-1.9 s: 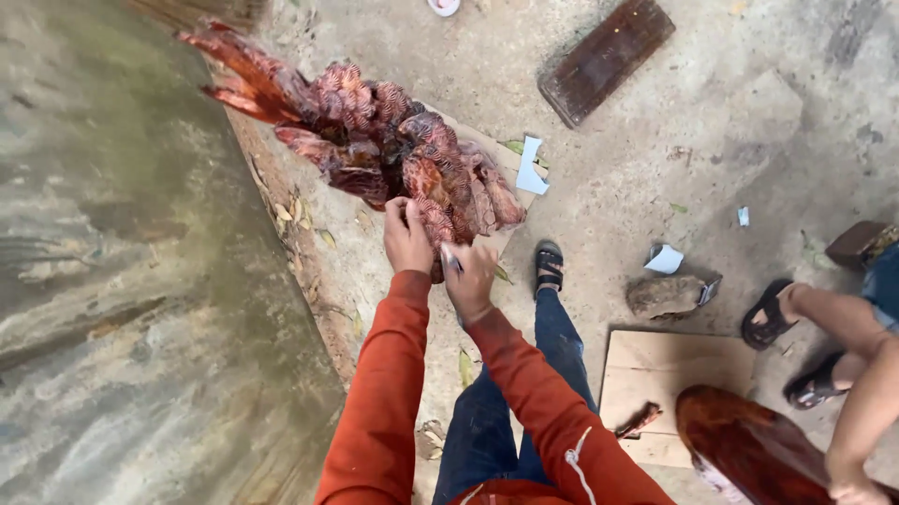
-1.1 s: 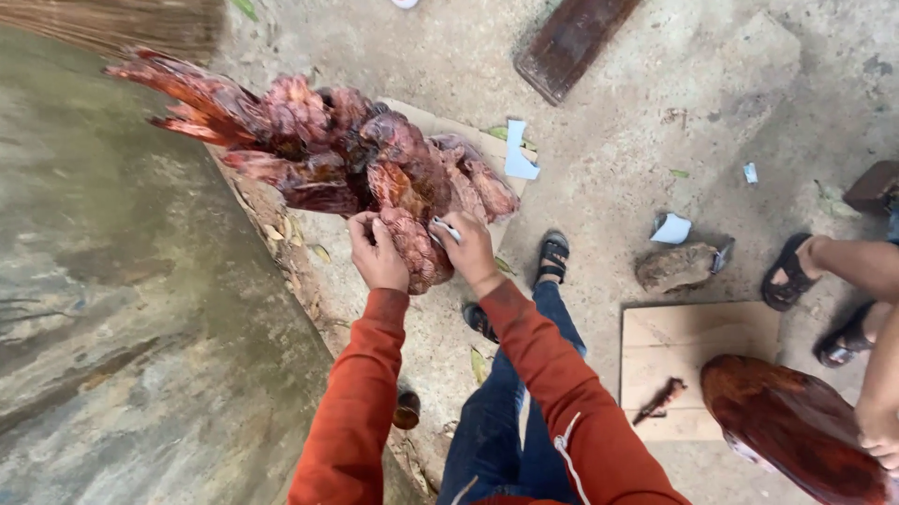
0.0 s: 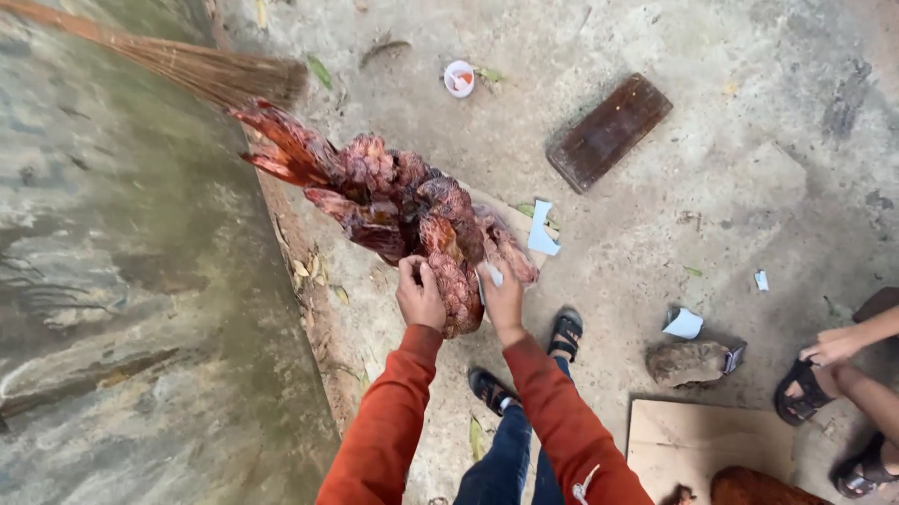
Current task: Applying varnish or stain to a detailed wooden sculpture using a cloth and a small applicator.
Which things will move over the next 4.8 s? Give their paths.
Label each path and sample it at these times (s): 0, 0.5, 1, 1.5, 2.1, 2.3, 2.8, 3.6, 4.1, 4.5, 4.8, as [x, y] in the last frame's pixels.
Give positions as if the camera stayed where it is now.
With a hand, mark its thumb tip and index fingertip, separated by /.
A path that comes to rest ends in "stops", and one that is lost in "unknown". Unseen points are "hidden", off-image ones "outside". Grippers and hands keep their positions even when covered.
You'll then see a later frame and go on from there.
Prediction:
folded pale blue-white sanding cloth: [490, 275] [486, 291] [482, 321] [499, 325] [488, 281] [493, 306] [492, 297] [492, 312] [485, 321] [490, 304] [499, 315]
right hand: [479, 269]/[486, 268] [477, 286]/[484, 284] [471, 310]/[477, 312] [481, 314]/[487, 318] [476, 275]/[485, 279] [485, 291]/[489, 298] [477, 289]/[486, 290] [486, 302]/[489, 306] [484, 309]/[487, 314] [489, 290]/[492, 302] [498, 298]/[502, 302]

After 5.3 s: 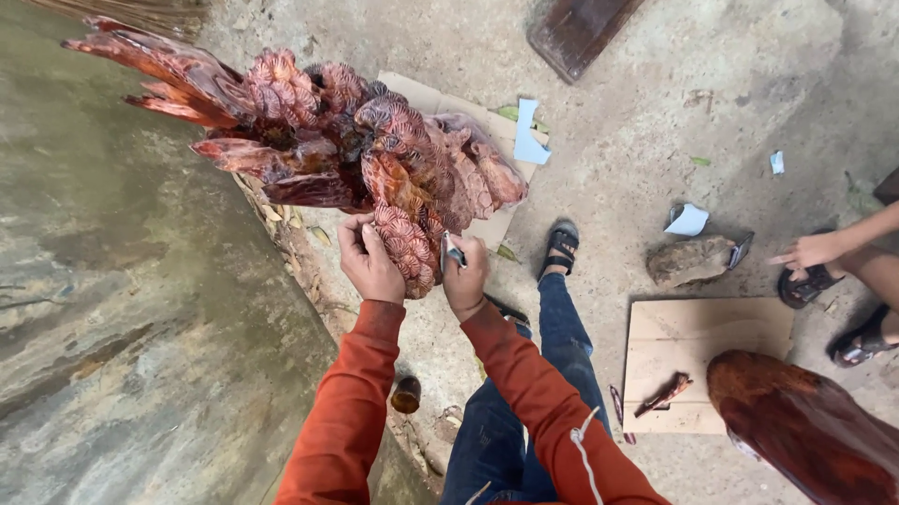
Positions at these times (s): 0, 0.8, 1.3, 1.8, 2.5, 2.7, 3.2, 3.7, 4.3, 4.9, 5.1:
folded pale blue-white sanding cloth: [452, 251] [451, 258] [444, 257] [447, 235] [440, 221] [430, 222] [438, 216] [429, 217] [435, 229] [430, 249] [403, 221]
right hand: [454, 249]/[453, 243] [445, 249]/[444, 242] [432, 247]/[434, 240] [432, 232]/[436, 231] [419, 224]/[427, 221] [421, 223]/[425, 221] [422, 218]/[429, 219] [418, 223]/[427, 224] [420, 233]/[423, 228] [424, 247]/[424, 240] [409, 230]/[414, 222]

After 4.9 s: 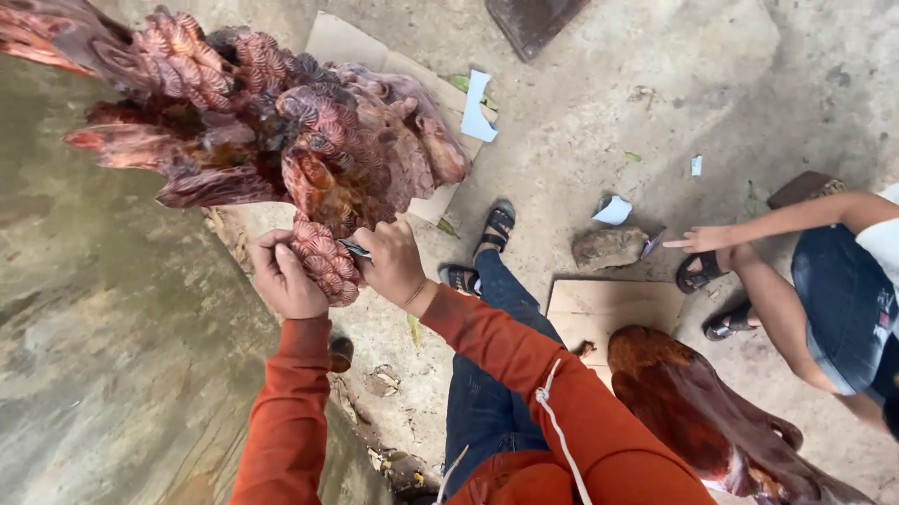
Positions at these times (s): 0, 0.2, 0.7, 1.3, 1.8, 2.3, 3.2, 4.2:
folded pale blue-white sanding cloth: [355, 248] [328, 217] [337, 229] [338, 211] [352, 220] [380, 272] [387, 297] [388, 232]
right hand: [350, 246]/[350, 240] [334, 227]/[340, 220] [348, 224]/[342, 230] [337, 219]/[345, 216] [343, 226]/[352, 223] [373, 264]/[376, 256] [378, 288]/[380, 285] [372, 227]/[383, 228]

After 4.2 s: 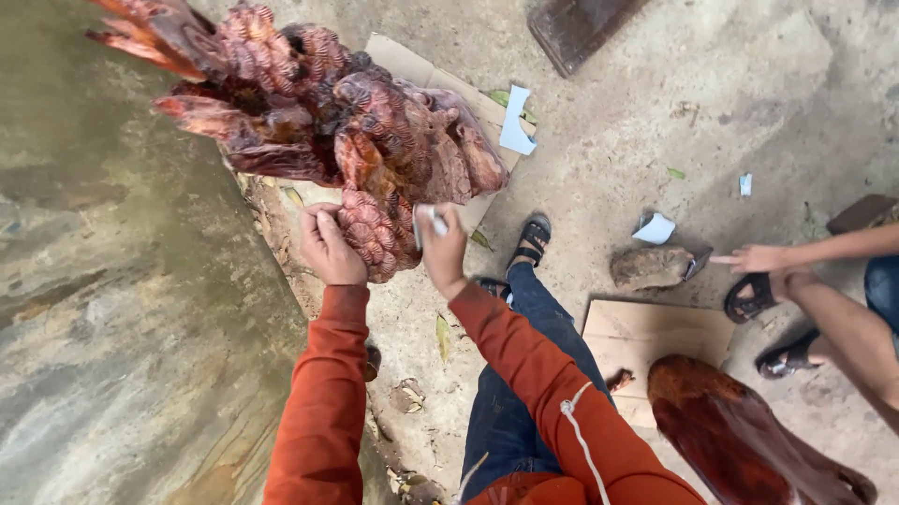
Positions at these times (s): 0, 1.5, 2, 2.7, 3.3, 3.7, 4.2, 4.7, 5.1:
folded pale blue-white sanding cloth: [427, 222] [370, 199] [637, 311] [639, 302] [650, 323] [709, 252] [441, 182] [364, 252] [362, 246]
left hand: [316, 213]/[336, 210] [308, 220]/[331, 213] [371, 359]/[367, 347] [414, 422]/[411, 409] [421, 456]/[415, 447] [417, 340]/[409, 333] [424, 236]/[402, 271] [390, 195]/[393, 263] [367, 205]/[378, 277]
right hand: [412, 216]/[423, 218] [350, 199]/[364, 201] [619, 302]/[637, 291] [618, 309]/[636, 285] [635, 328]/[649, 311] [683, 255]/[696, 237] [434, 210]/[434, 178] [367, 255]/[356, 248] [367, 249]/[358, 244]

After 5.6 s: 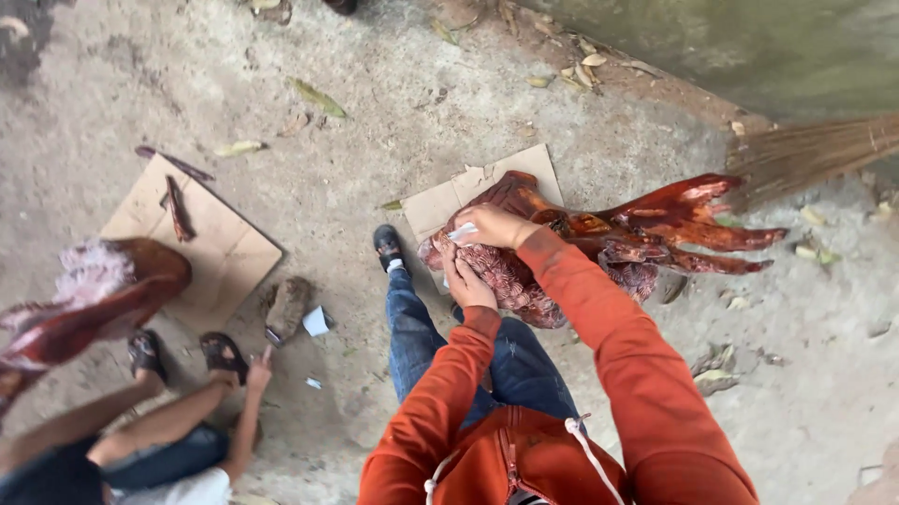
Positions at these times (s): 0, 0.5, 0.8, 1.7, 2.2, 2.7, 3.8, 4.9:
folded pale blue-white sanding cloth: [462, 231] [471, 221] [458, 232] [486, 185] [467, 231] [508, 236] [478, 238] [490, 252]
left hand: [457, 257]/[451, 239] [455, 260]/[450, 238] [456, 263]/[443, 241] [492, 253]/[483, 251] [448, 225]/[443, 225] [449, 237]/[428, 217] [457, 256]/[450, 230] [456, 255]/[446, 230]
right hand: [458, 243]/[462, 234] [469, 240]/[465, 231] [457, 247]/[457, 237] [468, 182]/[480, 176] [465, 238]/[467, 231] [497, 235]/[498, 226] [477, 245]/[468, 235] [487, 258]/[476, 249]

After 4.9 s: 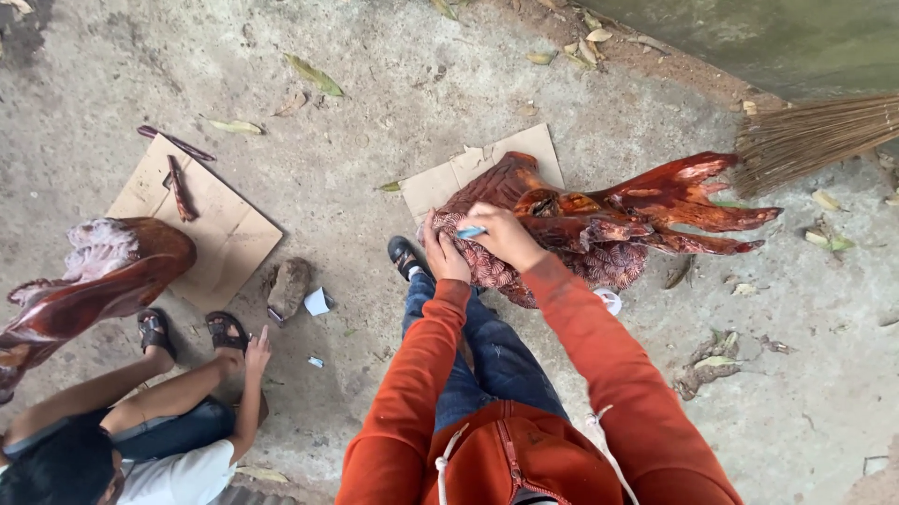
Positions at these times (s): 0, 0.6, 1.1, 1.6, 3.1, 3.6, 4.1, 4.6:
folded pale blue-white sanding cloth: [471, 231] [483, 243] [471, 233] [466, 231] [578, 225] [565, 228] [551, 222] [535, 218]
left hand: [438, 235]/[428, 209] [437, 235]/[426, 208] [438, 232]/[428, 204] [437, 234]/[428, 206] [436, 233]/[439, 211] [461, 226]/[449, 216] [463, 228]/[457, 218] [457, 228]/[457, 216]
right hand: [468, 238]/[456, 229] [478, 241]/[469, 233] [468, 238]/[460, 229] [467, 239]/[461, 229] [570, 232]/[582, 223] [555, 238]/[556, 221] [550, 238]/[547, 218] [539, 229]/[541, 218]

